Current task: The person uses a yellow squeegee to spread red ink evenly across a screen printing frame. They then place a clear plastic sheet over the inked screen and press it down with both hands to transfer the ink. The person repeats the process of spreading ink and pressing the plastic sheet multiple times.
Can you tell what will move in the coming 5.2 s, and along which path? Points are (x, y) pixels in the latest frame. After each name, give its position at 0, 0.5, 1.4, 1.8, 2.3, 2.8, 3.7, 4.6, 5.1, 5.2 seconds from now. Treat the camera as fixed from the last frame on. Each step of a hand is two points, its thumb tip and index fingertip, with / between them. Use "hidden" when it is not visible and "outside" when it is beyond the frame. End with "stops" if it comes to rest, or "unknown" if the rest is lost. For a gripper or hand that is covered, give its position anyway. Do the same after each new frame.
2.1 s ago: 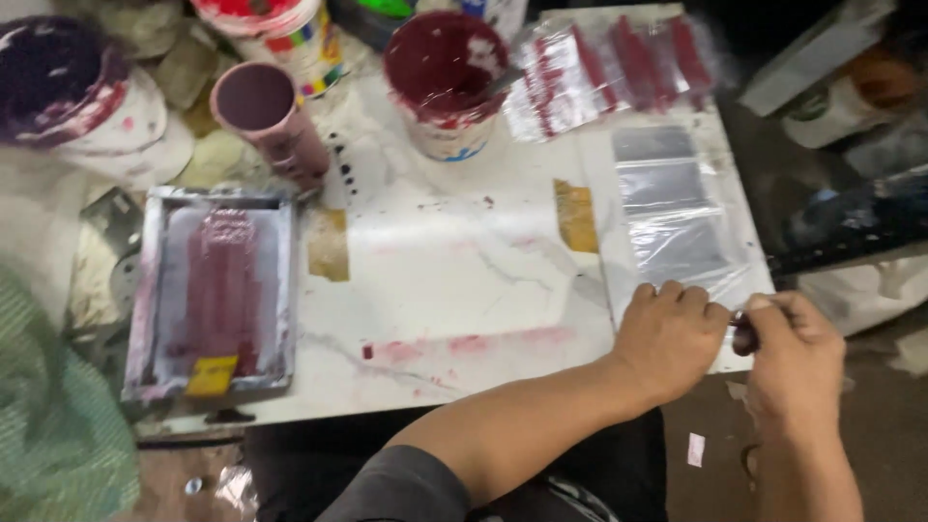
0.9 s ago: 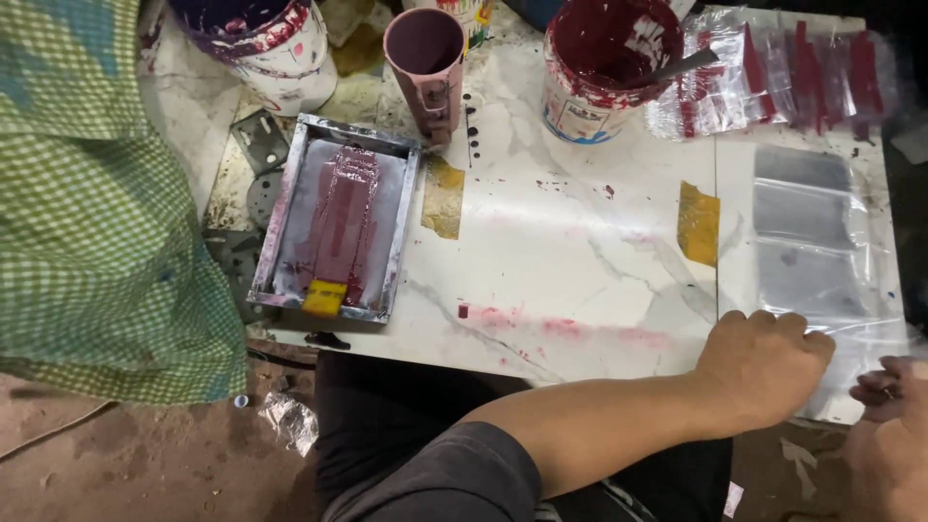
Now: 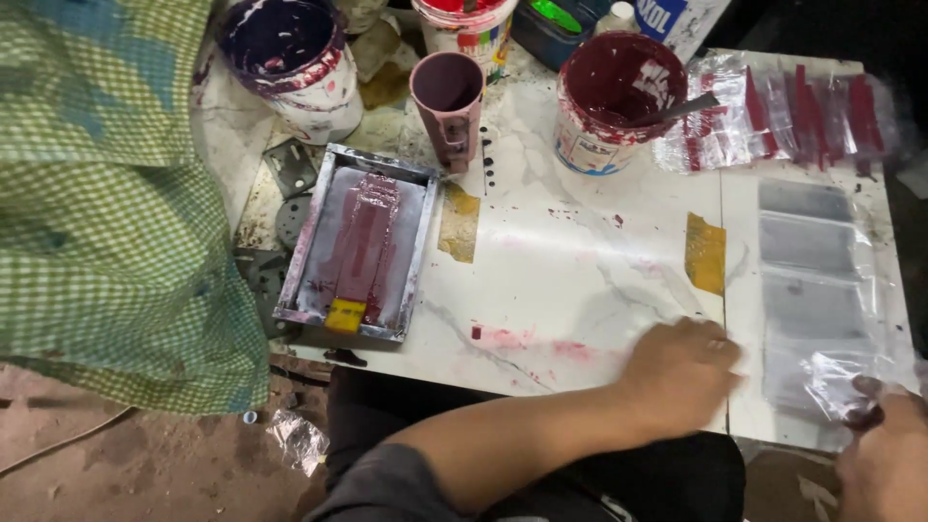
clear plastic sheet: (824, 312) (811, 323) (821, 328) (918, 319) (845, 365) (823, 370) (822, 406) (674, 290) (584, 290) (585, 290)
left hand: (737, 376)/(728, 364) (578, 346)/(576, 336) (666, 396)/(659, 375) (841, 447)/(818, 430) (861, 357)/(861, 355) (822, 301)/(828, 304) (851, 329)/(839, 310) (552, 230)/(544, 209) (464, 279)/(464, 259) (460, 279)/(460, 260)
right hand: (886, 385)/(881, 377) (869, 374)/(896, 353) (917, 370)/(923, 379) outside (903, 400)/(915, 375) (844, 405)/(859, 373) (838, 429)/(835, 393) (800, 371)/(819, 363) (717, 298)/(732, 270) (714, 296)/(730, 266)

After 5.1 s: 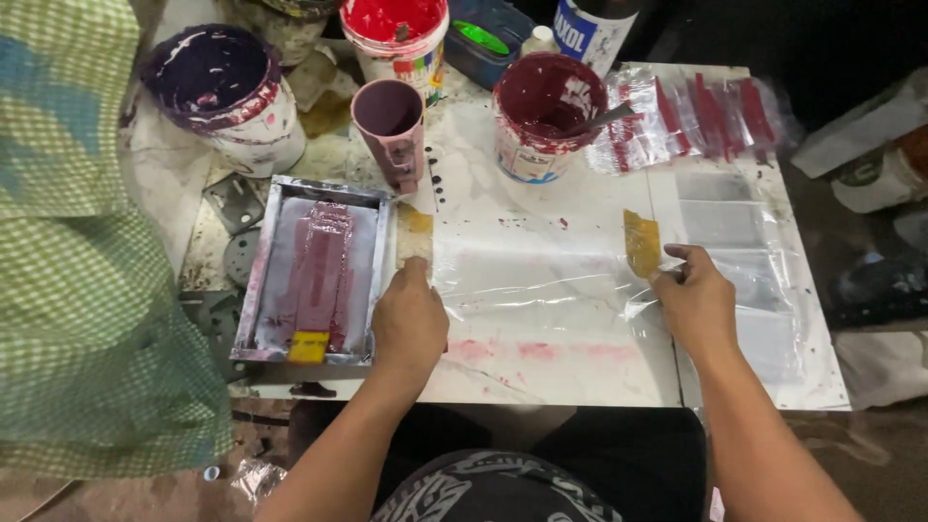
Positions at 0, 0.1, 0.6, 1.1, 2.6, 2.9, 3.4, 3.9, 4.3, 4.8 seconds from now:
left hand: (425, 290)/(423, 270) (422, 290)/(419, 272) (414, 286)/(415, 269) (412, 332)/(443, 290) (416, 350)/(438, 311) (407, 360)/(432, 321) (406, 365)/(429, 317) (419, 346)/(433, 319) (419, 342)/(434, 320) (412, 349)/(427, 320)
right hand: (657, 281)/(667, 255) (654, 280)/(664, 252) (660, 266)/(664, 241) (654, 329)/(646, 303) (648, 329)/(647, 314) (648, 328)/(650, 313) (648, 331)/(647, 310) (669, 339)/(651, 327) (681, 338)/(662, 326) (642, 337)/(641, 311)

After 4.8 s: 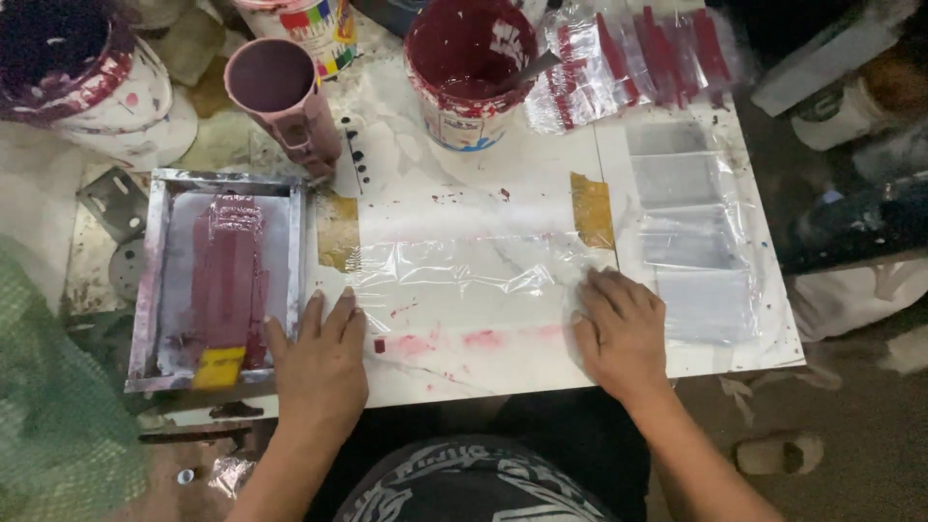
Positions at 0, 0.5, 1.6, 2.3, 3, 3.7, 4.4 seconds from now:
clear plastic sheet: (473, 283) (474, 281) (467, 280) (471, 280) (453, 289) (460, 283) (460, 283)
left hand: (340, 352)/(356, 318) (344, 334)/(349, 293) (381, 317)/(378, 290) (402, 322)/(392, 294) (548, 282)/(559, 261) (568, 274)/(581, 239) (576, 273)/(588, 232)
right hand: (586, 315)/(583, 286) (588, 313)/(587, 294) (568, 315)/(585, 282) (565, 288)/(583, 247) (569, 311)/(578, 291) (574, 312)/(586, 295) (577, 311)/(585, 290)

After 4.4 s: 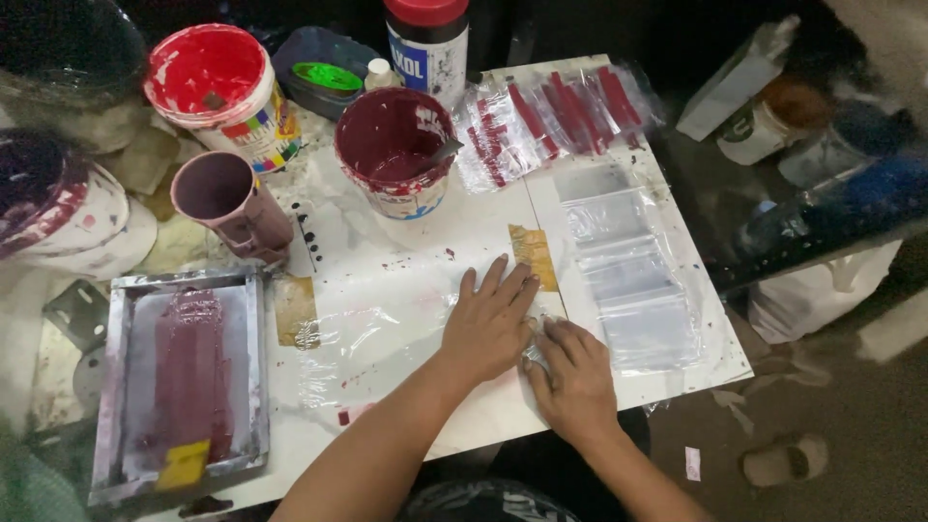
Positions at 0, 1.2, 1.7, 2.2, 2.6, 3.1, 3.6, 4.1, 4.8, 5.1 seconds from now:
left hand: (529, 320)/(534, 280) (321, 415)/(337, 376) (323, 424)/(339, 379) stops
right hand: (532, 358)/(536, 337) (537, 360)/(541, 341) (537, 359)/(543, 342) (525, 368)/(533, 343) (530, 363)/(537, 345) (535, 362)/(542, 348) (540, 358)/(547, 349) (539, 361)/(545, 343) (551, 358)/(550, 358) (553, 355)/(555, 356)

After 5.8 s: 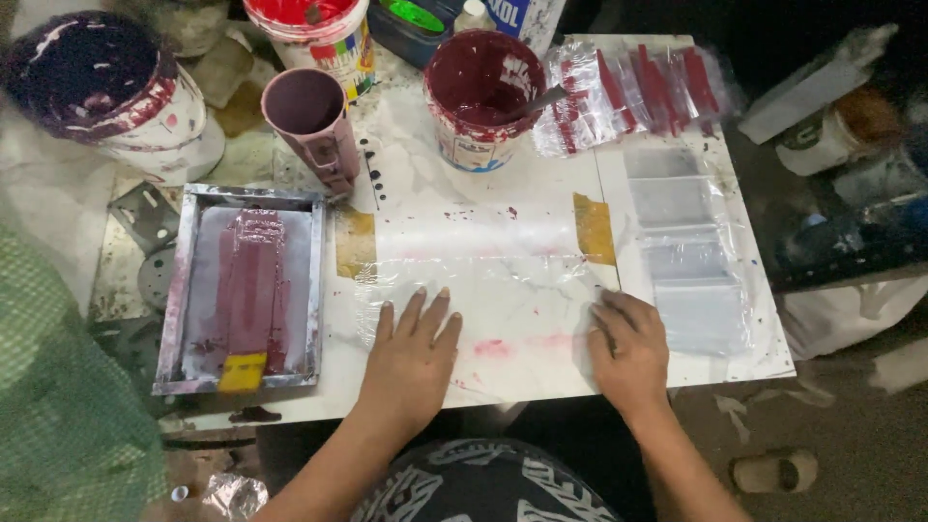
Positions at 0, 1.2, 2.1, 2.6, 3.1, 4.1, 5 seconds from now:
left hand: (439, 352)/(452, 317) (483, 348)/(488, 320) (478, 349)/(486, 319) (415, 326)/(407, 297) (412, 331)/(403, 301) (389, 320)/(395, 305) (383, 326)/(394, 306)
right hand: (601, 326)/(595, 308) (612, 323)/(596, 308) (615, 325)/(601, 316) (577, 313)/(582, 282) (564, 316)/(576, 285) stops

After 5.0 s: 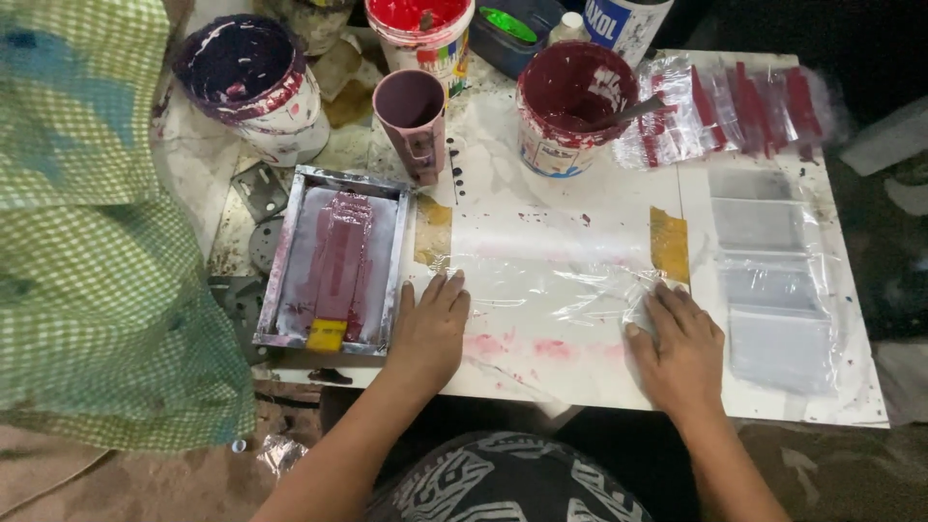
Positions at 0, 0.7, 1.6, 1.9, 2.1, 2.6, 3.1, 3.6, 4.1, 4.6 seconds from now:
left hand: (454, 313)/(465, 296) (455, 326)/(465, 297) (457, 321)/(465, 297) (453, 318)/(461, 295) (448, 317)/(456, 295) (448, 318)/(458, 291) (454, 324)/(463, 297) (397, 286)/(391, 250) (294, 278)/(268, 278) (276, 286)/(276, 288)
right hand: (630, 325)/(645, 298) (632, 326)/(647, 299) (671, 320)/(683, 295) (678, 321)/(687, 297) (679, 321)/(684, 299) (676, 321)/(681, 302) (652, 323)/(660, 309) (661, 330)/(665, 309) stops

